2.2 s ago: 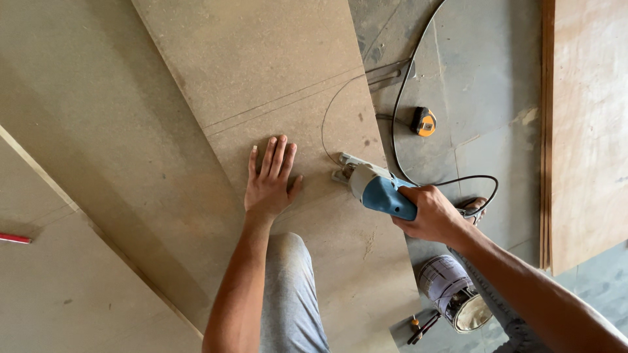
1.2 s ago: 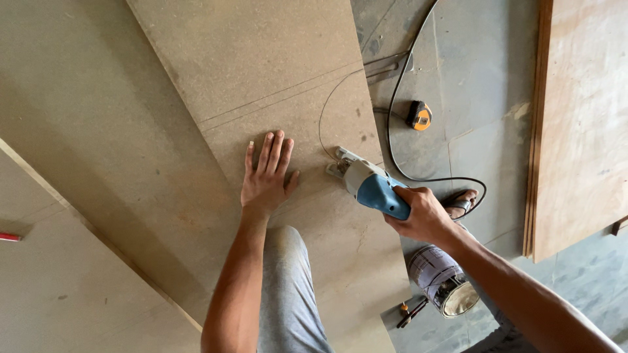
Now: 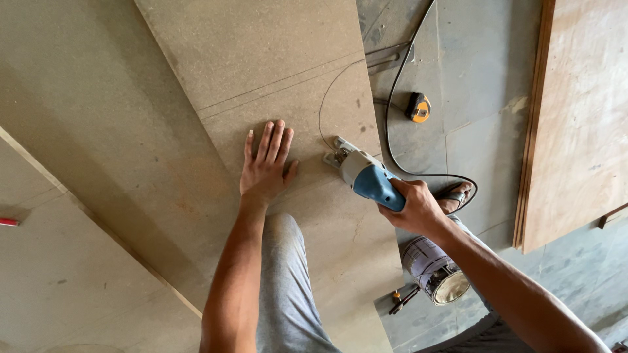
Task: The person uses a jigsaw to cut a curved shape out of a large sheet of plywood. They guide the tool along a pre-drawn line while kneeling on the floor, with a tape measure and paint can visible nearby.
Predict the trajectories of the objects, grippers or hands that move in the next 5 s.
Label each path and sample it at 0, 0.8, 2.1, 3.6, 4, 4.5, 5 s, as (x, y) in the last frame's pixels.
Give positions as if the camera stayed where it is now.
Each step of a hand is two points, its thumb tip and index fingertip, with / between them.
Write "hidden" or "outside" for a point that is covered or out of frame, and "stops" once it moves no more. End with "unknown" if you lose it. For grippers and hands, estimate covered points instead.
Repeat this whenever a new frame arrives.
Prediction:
blue and silver corded jigsaw: (369, 178) (371, 180) (367, 178) (365, 177) (365, 177) (371, 175) (386, 177)
left hand: (297, 162)/(290, 129) (297, 161)/(289, 129) (297, 164)/(288, 130) (297, 163)/(288, 129) (295, 162)/(284, 127) (294, 158)/(284, 124) (249, 136)/(208, 126)
right hand: (381, 204)/(383, 193) (383, 205)/(387, 194) (376, 204)/(377, 191) (374, 202)/(377, 190) (376, 203)/(379, 187) (378, 207)/(396, 182) (388, 210)/(402, 209)

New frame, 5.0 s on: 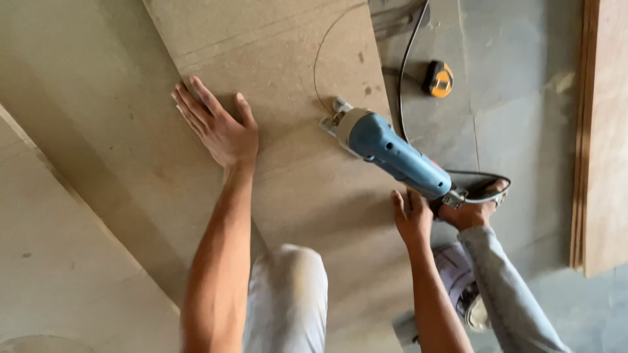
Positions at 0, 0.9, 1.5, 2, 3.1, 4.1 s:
long board marked with a curve: (280, 78) (285, 61) (286, 64) (282, 73) (288, 72) (277, 54)
left hand: (235, 93)/(187, 76) (241, 81)/(189, 61) (246, 92)/(201, 60) (242, 100)/(206, 68) (249, 93)/(219, 66) (239, 97)/(211, 68)
right hand: (395, 192)/(413, 193) (402, 183)/(408, 181) (410, 175)/(411, 174) (394, 181)/(407, 172) (363, 53)/(349, 64) (439, 43)/(428, 59)

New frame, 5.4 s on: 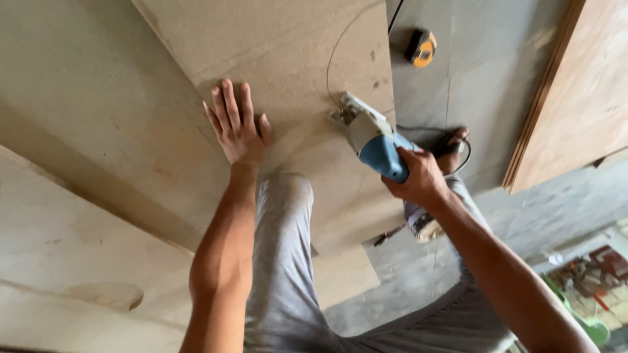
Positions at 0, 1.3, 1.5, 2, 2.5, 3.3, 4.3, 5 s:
blue and silver corded jigsaw: (376, 144) (371, 138) (370, 137) (370, 130) (375, 131) (374, 131) (377, 123) (378, 134)
long board marked with a curve: (294, 78) (289, 16) (284, 24) (287, 21) (290, 18) (294, 28) (301, 47) (295, 52)
left hand: (260, 112)/(242, 83) (266, 94)/(250, 60) (262, 96)/(246, 62) (261, 94)/(246, 60) (266, 90)/(252, 55) (267, 95)/(253, 61) (300, 127)/(279, 103) (304, 136)/(287, 111)
right hand: (386, 172)/(393, 158) (378, 165)/(383, 151) (379, 166)/(384, 154) (379, 160)/(384, 147) (383, 161)/(389, 151) (385, 161)/(391, 152) (390, 154)/(392, 147) (393, 161)/(398, 154)

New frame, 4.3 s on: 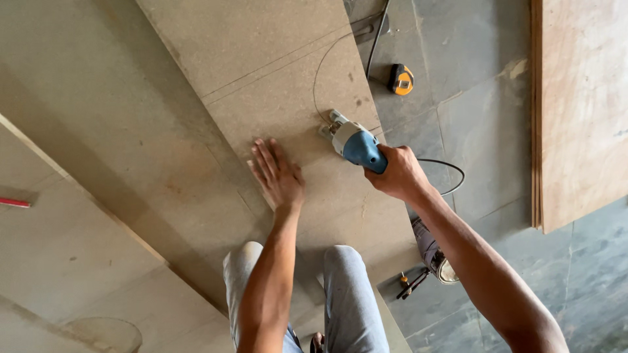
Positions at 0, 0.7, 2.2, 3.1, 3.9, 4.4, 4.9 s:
long board marked with a curve: (285, 93) (282, 99) (281, 101) (282, 94) (282, 84) (282, 81) (286, 100)
left hand: (293, 159)/(271, 141) (299, 169)/(280, 147) (298, 170)/(278, 150) (299, 169)/(281, 149) (301, 168)/(283, 146) (301, 169)/(283, 148) (303, 173)/(284, 152)
right hand: (370, 169)/(373, 164) (376, 177)/(380, 170) (369, 174)/(373, 168) (371, 182)/(376, 174) stops

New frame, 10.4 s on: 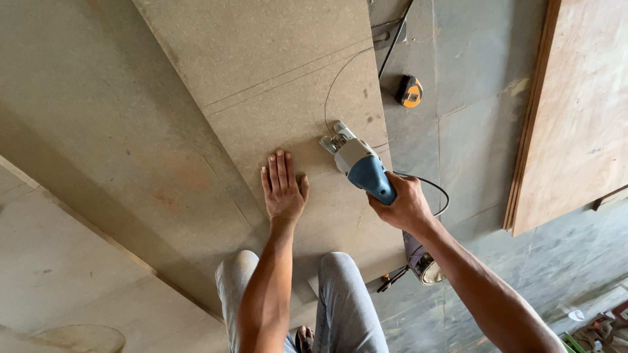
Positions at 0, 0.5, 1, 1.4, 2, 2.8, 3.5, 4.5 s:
left hand: (304, 177)/(286, 155) (305, 176)/(286, 153) (305, 176)/(287, 153) (306, 176)/(288, 154) (305, 176)/(287, 154) (305, 176)/(287, 154) (287, 131)/(274, 103) (282, 125)/(272, 96)

